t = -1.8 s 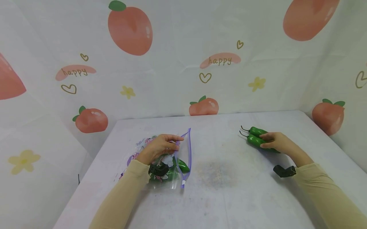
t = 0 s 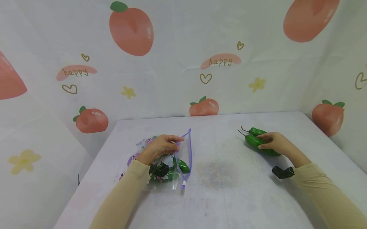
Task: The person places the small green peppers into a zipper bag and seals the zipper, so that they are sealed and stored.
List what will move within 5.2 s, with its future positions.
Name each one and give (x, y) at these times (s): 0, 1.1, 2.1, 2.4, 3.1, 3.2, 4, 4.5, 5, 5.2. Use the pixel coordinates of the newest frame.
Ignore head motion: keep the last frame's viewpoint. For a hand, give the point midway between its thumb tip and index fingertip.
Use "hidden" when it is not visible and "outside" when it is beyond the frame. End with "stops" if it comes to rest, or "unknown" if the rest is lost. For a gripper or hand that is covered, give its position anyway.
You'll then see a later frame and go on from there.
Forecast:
green pepper: (260, 144) (255, 141) (244, 144) (242, 145) (233, 149) (232, 149) (224, 153) (219, 157) (213, 161) (212, 162)
right hand: (257, 143) (252, 137) (241, 141) (238, 142) (230, 145) (229, 146) (221, 150) (215, 155) (209, 158) (208, 161)

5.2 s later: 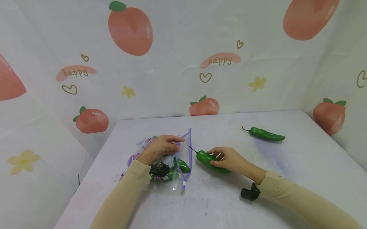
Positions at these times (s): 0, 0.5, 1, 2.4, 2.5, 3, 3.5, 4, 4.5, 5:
green pepper: (212, 162) (208, 167) (206, 170) (197, 170) (196, 170) (189, 169) (183, 166) (179, 164) (177, 165) (176, 166)
right hand: (207, 160) (204, 165) (201, 169) (197, 173) (197, 173) (193, 172) (189, 172) (185, 170) (183, 170) (183, 173)

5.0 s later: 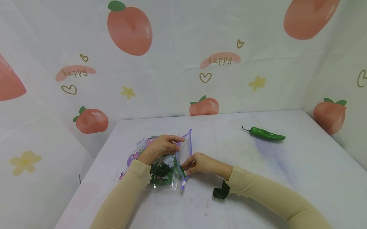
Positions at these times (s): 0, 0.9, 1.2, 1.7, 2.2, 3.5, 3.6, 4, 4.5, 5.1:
right hand: (183, 173) (187, 162) (193, 149) (211, 130) (233, 119) (259, 127) (260, 128) (260, 133) stops

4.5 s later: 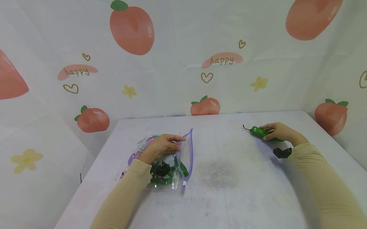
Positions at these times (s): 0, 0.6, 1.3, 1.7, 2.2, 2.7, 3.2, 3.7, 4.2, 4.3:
green pepper: (267, 134) (265, 134) (261, 131) (258, 131) (254, 132) (249, 134) (243, 136) (237, 141) (230, 148) (228, 148)
right hand: (261, 133) (259, 132) (256, 129) (254, 129) (250, 129) (245, 132) (238, 135) (232, 141) (225, 147) (223, 148)

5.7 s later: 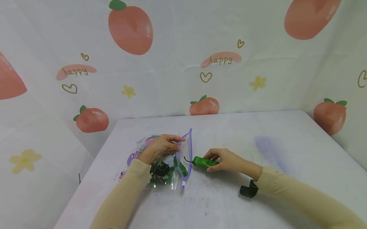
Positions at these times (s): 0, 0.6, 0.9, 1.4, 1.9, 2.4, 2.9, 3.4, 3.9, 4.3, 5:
green pepper: (209, 164) (200, 165) (197, 168) (192, 169) (189, 167) (186, 165) (181, 163) stops
right hand: (204, 166) (197, 167) (197, 170) (195, 173) (194, 171) (192, 170) (188, 168) (185, 172) (185, 174) (186, 171) (188, 186)

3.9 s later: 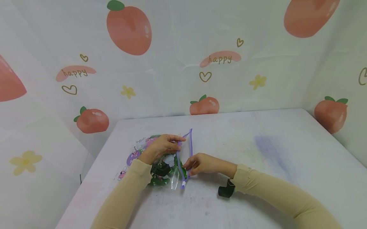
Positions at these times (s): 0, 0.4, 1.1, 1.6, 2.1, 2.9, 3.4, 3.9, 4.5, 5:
left hand: (181, 145) (181, 145) (181, 145) (180, 145) (178, 143) (181, 190) (186, 206) (183, 192) (183, 188) (184, 187)
right hand: (185, 174) (186, 171) (188, 186) (184, 182) (184, 180) (186, 177) (186, 178) (185, 177) stops

